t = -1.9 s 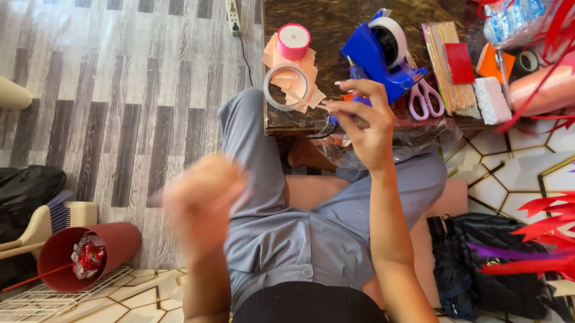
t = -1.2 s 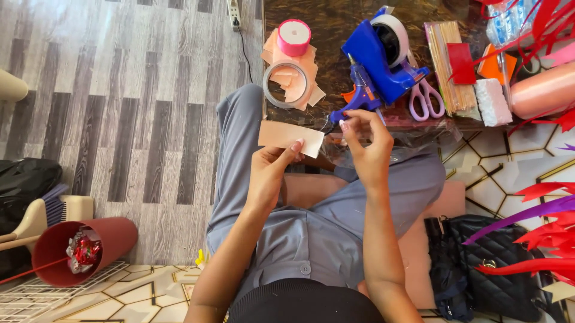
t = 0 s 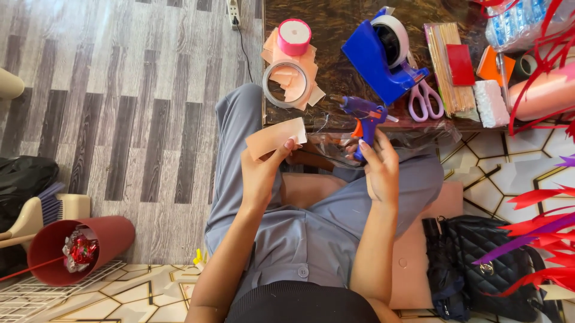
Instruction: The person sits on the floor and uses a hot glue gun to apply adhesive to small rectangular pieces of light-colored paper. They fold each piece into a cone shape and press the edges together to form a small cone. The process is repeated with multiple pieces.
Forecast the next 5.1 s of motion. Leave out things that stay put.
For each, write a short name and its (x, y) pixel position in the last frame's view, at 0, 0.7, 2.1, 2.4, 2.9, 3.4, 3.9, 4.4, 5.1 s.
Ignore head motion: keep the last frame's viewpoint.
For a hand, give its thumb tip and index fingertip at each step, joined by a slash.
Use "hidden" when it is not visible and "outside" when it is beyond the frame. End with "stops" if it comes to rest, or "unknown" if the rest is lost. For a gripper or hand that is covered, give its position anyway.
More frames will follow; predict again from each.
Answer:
blue hot glue gun: (367, 113) (367, 119) (359, 111) (357, 107) (332, 105) (330, 105) (328, 105) (355, 90) (363, 90)
peach paper-like ribbon piece: (276, 137) (279, 137) (284, 143) (285, 147) (293, 152) (295, 153) (296, 153) (299, 154) (303, 155)
left hand: (294, 139)/(294, 141) (287, 134)/(288, 133) (291, 140)/(294, 144) (298, 146)/(295, 160) (297, 156)/(292, 172) (299, 155)/(295, 173) (297, 156)/(293, 174) (310, 153)/(304, 171) (308, 155)/(303, 172)
right hand: (361, 143)/(367, 126) (356, 129)/(371, 130) (350, 121)/(373, 116) (342, 120)/(360, 121) (323, 118)/(340, 116) (323, 117)/(339, 112) (322, 117)/(338, 107) (351, 116)/(370, 99) (358, 105)/(373, 113)

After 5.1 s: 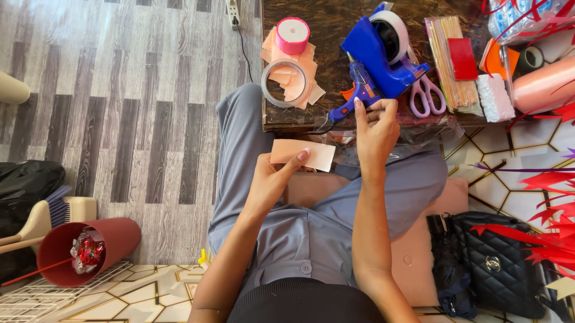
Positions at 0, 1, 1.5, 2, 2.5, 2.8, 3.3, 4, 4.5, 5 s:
peach paper-like ribbon piece: (303, 153) (289, 152) (287, 153) (285, 154) (288, 156) (289, 156) (292, 151) (296, 149) (299, 144) (315, 169)
left hand: (309, 154)/(304, 171) (318, 145)/(318, 148) (303, 146)/(308, 147) (311, 148)/(319, 144) (310, 153)/(312, 153) (315, 155)/(319, 151) (330, 151)/(322, 156) (316, 152)/(305, 165) (298, 141)/(303, 164) (316, 152)/(316, 168)
right hand: (358, 102)/(373, 110) (322, 147)/(325, 140) (322, 153)/(317, 147) (322, 153)/(316, 149) (341, 160)/(331, 148) (324, 161)/(320, 161) (323, 155)/(326, 158) (325, 156)/(326, 159) (326, 158)/(325, 164) (316, 153)/(315, 143)

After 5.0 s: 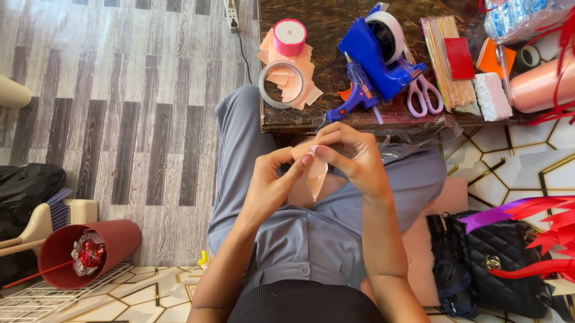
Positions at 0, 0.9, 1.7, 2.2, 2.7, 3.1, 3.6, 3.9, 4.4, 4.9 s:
peach paper-like ribbon piece: (314, 167) (306, 153) (302, 154) (299, 151) (301, 153) (304, 157) (303, 166) (306, 166) (317, 158) (319, 159)
left hand: (315, 150)/(314, 166) (299, 134)/(313, 144) (287, 133)/(311, 154) (297, 130)/(307, 162) (304, 133)/(313, 162) (298, 138)/(305, 165) (299, 141)/(311, 155) (303, 147)/(309, 148) (314, 156)/(316, 154) (316, 156)/(315, 154)
right hand: (315, 151)/(313, 141) (317, 141)/(310, 136) (314, 150)/(306, 144) (309, 156)/(300, 152) (308, 168)/(302, 160) (307, 174)/(302, 162) (311, 180)/(308, 167) (319, 161)/(319, 148) (320, 150)/(327, 150) (325, 152)/(328, 147)

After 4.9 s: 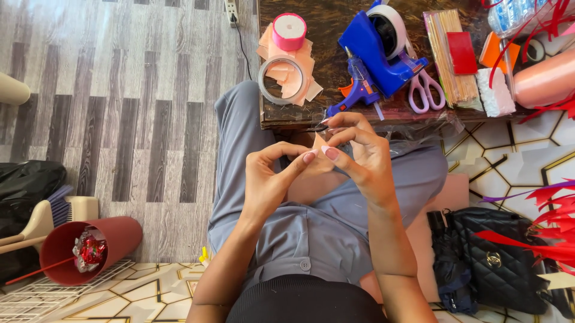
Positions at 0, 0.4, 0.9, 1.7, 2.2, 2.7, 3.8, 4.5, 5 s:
blue hot glue gun: (360, 83) (360, 83) (360, 83) (360, 83) (363, 87) (366, 111) (339, 119) (337, 120) (335, 123)
peach paper-like ribbon piece: (319, 158) (317, 160) (323, 150) (302, 145) (293, 142) (290, 138) (289, 139) stops
left hand: (315, 154)/(314, 152) (309, 155)/(313, 157) (295, 148)/(298, 149) (302, 151)/(301, 147) (292, 143)/(292, 140) (287, 140)/(289, 133) (284, 141)/(285, 132) (284, 142)/(286, 134) (280, 141)/(282, 134)
right hand: (325, 150)/(328, 146) (323, 149)/(328, 148) (333, 139)/(336, 141) (308, 128)/(311, 119) (351, 113)/(374, 106) (364, 144)/(366, 126) (330, 131)/(349, 125) stops

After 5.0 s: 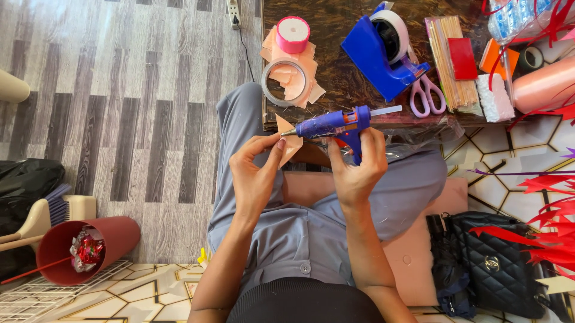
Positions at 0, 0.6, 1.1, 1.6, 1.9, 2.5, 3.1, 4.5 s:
blue hot glue gun: (340, 125) (343, 126) (342, 126) (344, 132) (344, 129) (346, 129) (339, 135) (338, 137)

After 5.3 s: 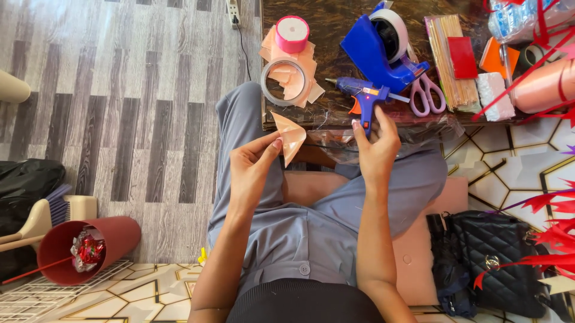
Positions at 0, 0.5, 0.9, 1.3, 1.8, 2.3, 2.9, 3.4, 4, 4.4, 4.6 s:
peach paper-like ribbon piece: (290, 137) (302, 141) (303, 141) (310, 149) (310, 155) (308, 156) (310, 164) (306, 167) (308, 164) (311, 168) (311, 168)
left hand: (278, 141)/(282, 128) (291, 144)/(296, 133) (293, 146)/(298, 134) (301, 155)/(305, 143) (300, 147)/(311, 143) (299, 146)/(308, 145) (301, 149)/(311, 149) (299, 154)/(309, 150) (301, 155)/(308, 151) (308, 161)/(309, 157) (306, 159)/(308, 157)
right hand: (355, 126)/(377, 107) (360, 106)/(379, 97) (360, 109)/(372, 107) (315, 140)/(310, 130) (312, 144)/(313, 137) (310, 148)/(311, 137) (317, 149)/(313, 143) (314, 148)/(311, 145) (311, 148)/(314, 141) (314, 152)/(316, 148) (313, 149)/(315, 146)

